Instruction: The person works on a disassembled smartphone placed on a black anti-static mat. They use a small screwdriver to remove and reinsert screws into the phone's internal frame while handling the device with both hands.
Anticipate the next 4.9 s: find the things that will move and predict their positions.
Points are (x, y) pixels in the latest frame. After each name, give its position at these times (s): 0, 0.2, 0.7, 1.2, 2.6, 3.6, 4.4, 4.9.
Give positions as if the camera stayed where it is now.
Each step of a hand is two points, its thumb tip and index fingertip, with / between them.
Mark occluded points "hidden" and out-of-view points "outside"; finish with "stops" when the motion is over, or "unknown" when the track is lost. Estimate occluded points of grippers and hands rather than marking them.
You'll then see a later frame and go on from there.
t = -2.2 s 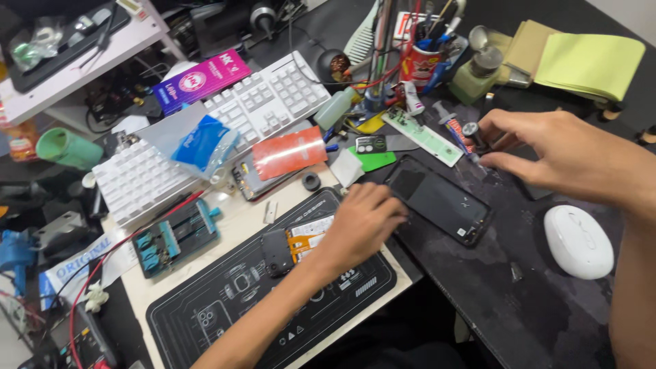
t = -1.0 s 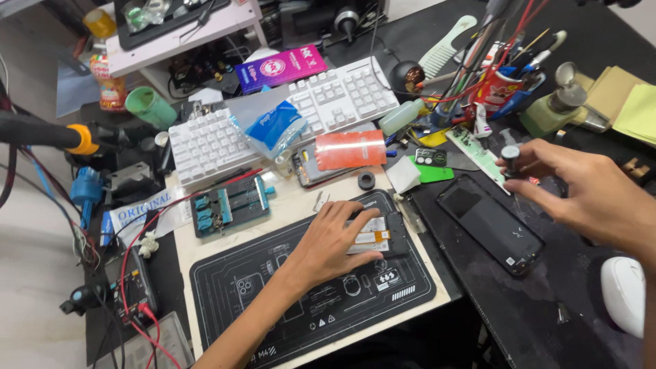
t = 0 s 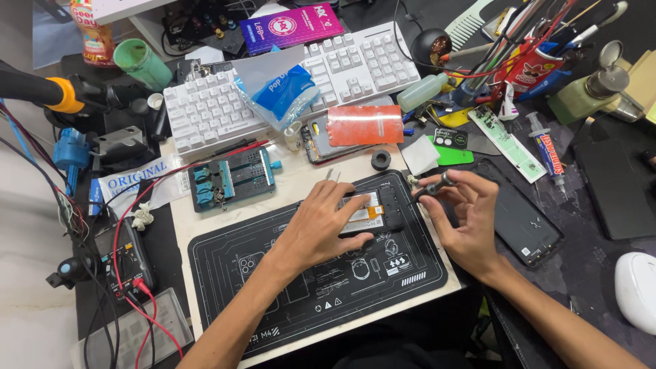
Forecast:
small precision screwdriver: (434, 187) (429, 188) (417, 191) (414, 194) (404, 178) (401, 185) (395, 187) (395, 186)
opened smartphone with exposed battery and orange cable: (360, 214) (359, 214) (357, 213) (351, 211) (346, 207) stops
left hand: (369, 241)/(364, 197) (370, 239)/(364, 197) (373, 237)/(367, 194) (383, 227)/(373, 197) (411, 202)/(413, 162) (412, 203)/(413, 143) (405, 209)/(402, 165) (405, 205)/(378, 202)
right hand: (424, 202)/(450, 173) (420, 204)/(442, 175) (411, 205)/(432, 176) (401, 209)/(428, 180) (413, 194)/(411, 181) (412, 195)/(414, 182) stops

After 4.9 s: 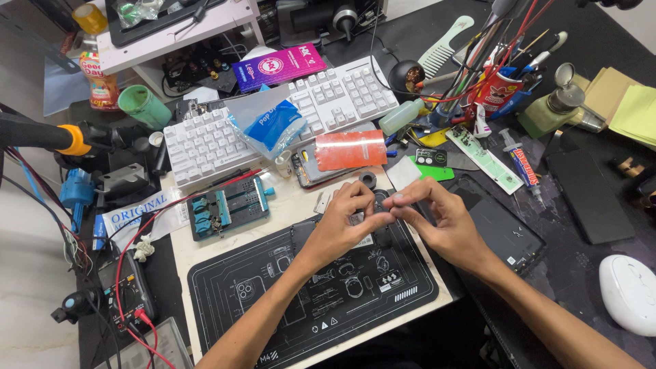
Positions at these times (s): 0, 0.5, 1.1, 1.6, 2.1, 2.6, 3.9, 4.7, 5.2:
small precision screwdriver: (380, 206) (388, 205) (389, 207) (390, 208) (387, 208) (396, 206) (573, 171) (588, 170) (569, 176)
left hand: (391, 223)/(366, 222) (374, 223)/(380, 202) (385, 234)/(383, 218) (386, 236)/(384, 219) (387, 236)/(384, 214) (390, 235)/(386, 222) (475, 219)/(476, 209) (513, 267)/(536, 247) (513, 267)/(527, 235)
right hand: (399, 215)/(399, 201) (393, 216)/(400, 204) (397, 213)/(398, 201) (396, 217)/(398, 203) (395, 219)/(397, 203) (402, 211)/(408, 196) (583, 178)/(570, 160) (589, 178)/(581, 161) (566, 184)/(554, 164)

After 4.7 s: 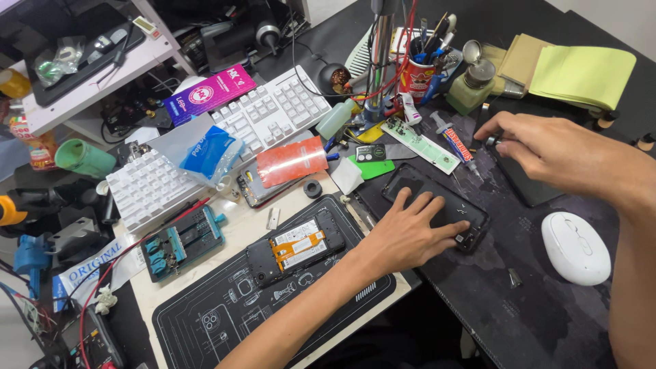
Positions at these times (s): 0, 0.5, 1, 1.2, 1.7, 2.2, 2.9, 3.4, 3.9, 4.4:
small precision screwdriver: (492, 142) (478, 150) (472, 151) (454, 147) (283, 206) (243, 226) (235, 231) (236, 235) (242, 234) (236, 237)
opened smartphone with exposed battery and orange cable: (295, 247) (295, 247) (295, 247) (295, 247) (295, 247) (283, 248) (283, 249) (282, 253) stops
left hand: (450, 246)/(467, 223) (452, 246)/(460, 212) (427, 241)/(441, 212) (351, 227)/(364, 213) (219, 248)/(212, 263) (231, 253)/(235, 242) (242, 255)/(241, 243) stops
right hand: (493, 149)/(486, 135) (476, 160)/(464, 142) (468, 165)/(456, 136) (449, 157)/(430, 127) (285, 209)/(270, 199) (254, 231)/(243, 208) (235, 243)/(235, 218) (241, 231)/(238, 226) (244, 240)/(239, 220) (237, 241)/(236, 234)

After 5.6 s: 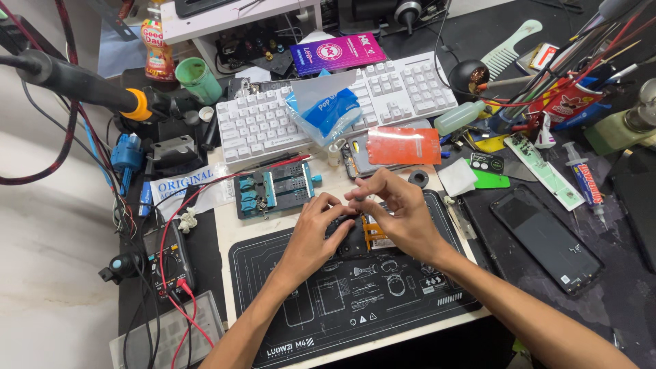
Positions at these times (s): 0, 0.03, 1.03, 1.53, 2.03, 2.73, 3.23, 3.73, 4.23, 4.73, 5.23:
small precision screwdriver: (360, 202) (360, 202) (358, 201) (362, 197) (358, 194) (357, 197) (357, 197) (356, 200) (376, 187) (508, 189) (615, 169)
left hand: (351, 226)/(351, 211) (352, 226)/(352, 213) (351, 226)/(353, 214) (340, 217)/(350, 202) (339, 216)/(348, 202) (348, 223)/(349, 211) (349, 225)/(350, 212) (350, 225)/(346, 219) (348, 224)/(344, 219) (354, 224)/(350, 217) (490, 239)/(486, 229)
right hand: (359, 203)/(358, 195) (360, 202)/(357, 194) (361, 203)/(360, 192) (358, 203)/(363, 190) (359, 203)/(365, 187) (362, 203)/(363, 190) (360, 201)/(359, 188) (363, 202)/(366, 187) (376, 198)/(393, 167) (508, 211)/(501, 171) (602, 190)/(608, 146)

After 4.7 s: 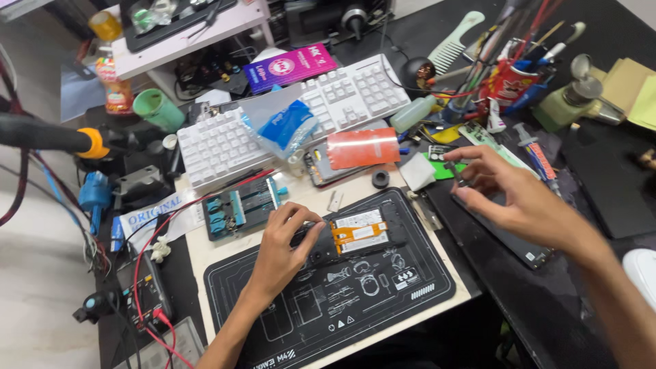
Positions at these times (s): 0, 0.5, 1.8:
small precision screwdriver: (456, 174) (548, 143) (509, 174)
left hand: (321, 228)/(316, 223) (451, 224)/(445, 215) (426, 218)/(437, 211)
right hand: (459, 196)/(448, 158) (539, 164)/(539, 122) (504, 191)/(492, 167)

